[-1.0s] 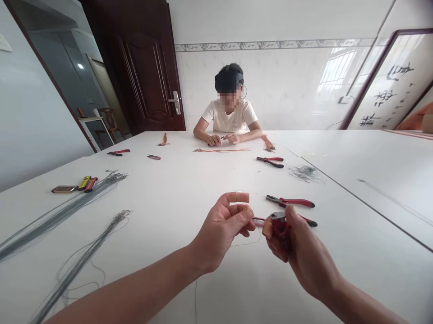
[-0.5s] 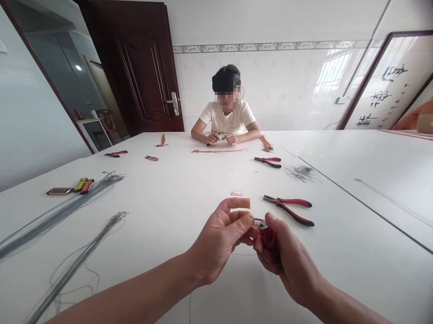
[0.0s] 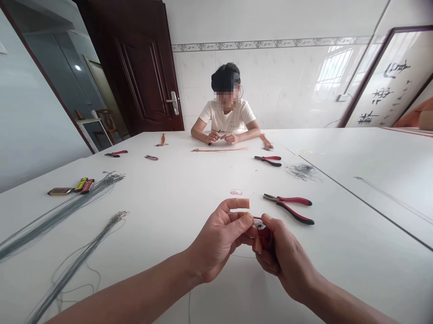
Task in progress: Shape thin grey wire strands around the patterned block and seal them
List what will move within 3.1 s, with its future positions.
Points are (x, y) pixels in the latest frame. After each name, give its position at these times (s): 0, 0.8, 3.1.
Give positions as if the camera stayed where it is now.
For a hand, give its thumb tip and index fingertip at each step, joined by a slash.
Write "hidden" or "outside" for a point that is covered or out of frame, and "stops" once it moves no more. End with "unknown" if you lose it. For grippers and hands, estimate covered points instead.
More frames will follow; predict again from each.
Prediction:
red lighter: (266, 238) (265, 237) (120, 226)
thin grey wire with red wrapped end: (256, 218) (257, 218) (204, 167)
left hand: (252, 216)/(250, 207) (253, 217)/(251, 208) (188, 164)/(178, 149)
right hand: (262, 216)/(263, 252) (261, 219)/(261, 252) (181, 167)/(174, 177)

